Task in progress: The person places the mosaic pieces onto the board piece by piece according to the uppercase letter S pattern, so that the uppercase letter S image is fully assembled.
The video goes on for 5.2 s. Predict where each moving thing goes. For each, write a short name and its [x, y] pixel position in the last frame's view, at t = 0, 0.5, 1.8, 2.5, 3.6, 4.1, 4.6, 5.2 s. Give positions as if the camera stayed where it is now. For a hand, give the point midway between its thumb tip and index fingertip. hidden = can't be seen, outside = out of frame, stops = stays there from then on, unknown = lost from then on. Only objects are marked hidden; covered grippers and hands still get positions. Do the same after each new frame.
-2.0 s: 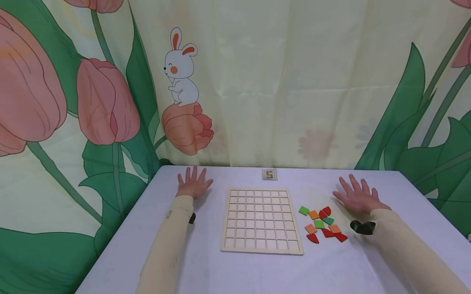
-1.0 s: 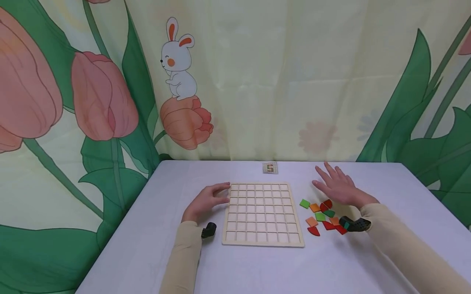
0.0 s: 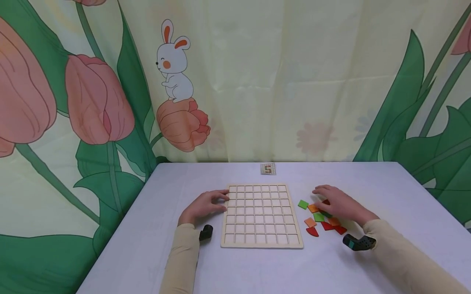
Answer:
red quarter-circle mosaic piece: [326, 202] [325, 202] [313, 194] [299, 186] [270, 190] [265, 194] stops
right hand: [316, 200] [318, 205] [314, 197] [300, 190] [270, 193] [267, 196] [267, 196] [272, 192]

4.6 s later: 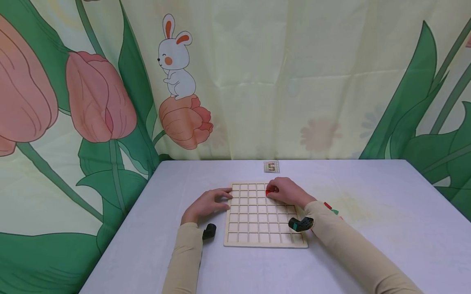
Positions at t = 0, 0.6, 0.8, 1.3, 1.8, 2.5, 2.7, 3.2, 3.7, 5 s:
orange square mosaic piece: [318, 207] [318, 207] [318, 207] [318, 207] [317, 206] [316, 199] [315, 196] [315, 195] [313, 192] [288, 191]
right hand: [271, 195] [276, 191] [288, 189] [316, 199] [318, 210] [316, 200] [316, 198] [318, 198] [316, 195] [289, 191]

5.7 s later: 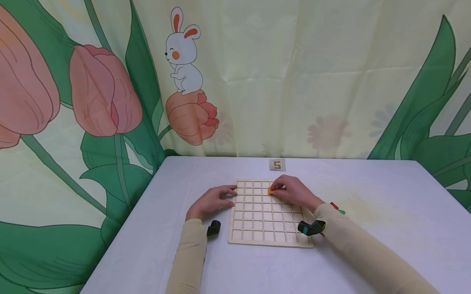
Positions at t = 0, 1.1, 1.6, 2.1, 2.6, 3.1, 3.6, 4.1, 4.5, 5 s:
red quarter-circle mosaic piece: [333, 205] [333, 205] [333, 205] [333, 205] hidden hidden hidden [334, 206] [326, 202] [324, 198]
right hand: [275, 192] [269, 191] [269, 192] [277, 187] [305, 190] [323, 199] [319, 201] [335, 208] [329, 205] [330, 201]

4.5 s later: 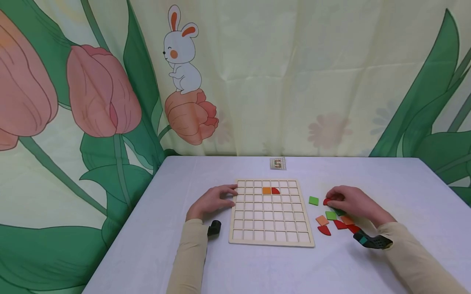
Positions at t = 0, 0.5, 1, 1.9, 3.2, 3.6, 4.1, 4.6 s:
red quarter-circle mosaic piece: [327, 202] [325, 197] [326, 196] [318, 188] [257, 191] stops
right hand: [330, 204] [331, 200] [329, 199] [319, 190] [260, 192] [260, 192] [262, 190] [309, 189]

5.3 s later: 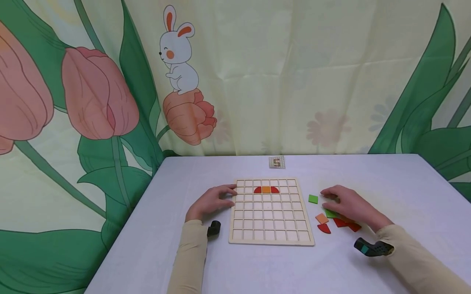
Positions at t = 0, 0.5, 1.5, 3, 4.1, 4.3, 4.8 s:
light green square mosaic piece: [313, 198] [312, 198] [290, 191] [257, 197] stops
dark green quarter-circle mosaic piece: [339, 210] [339, 210] [339, 210] [339, 210] [339, 210] [338, 208] [332, 203]
right hand: [324, 201] [315, 199] [291, 192] [259, 198] [339, 207] [340, 211] [333, 206]

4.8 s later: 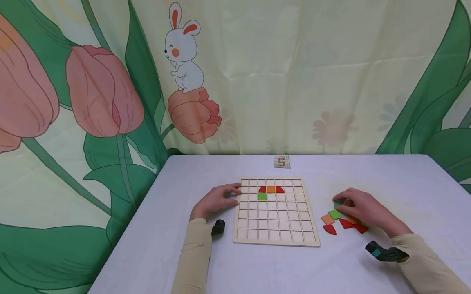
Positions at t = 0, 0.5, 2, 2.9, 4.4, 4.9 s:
dark green quarter-circle mosaic piece: [338, 204] [333, 201] [269, 201] [263, 204] stops
right hand: [339, 207] [334, 203] [269, 204] [264, 207] [264, 207] [297, 201]

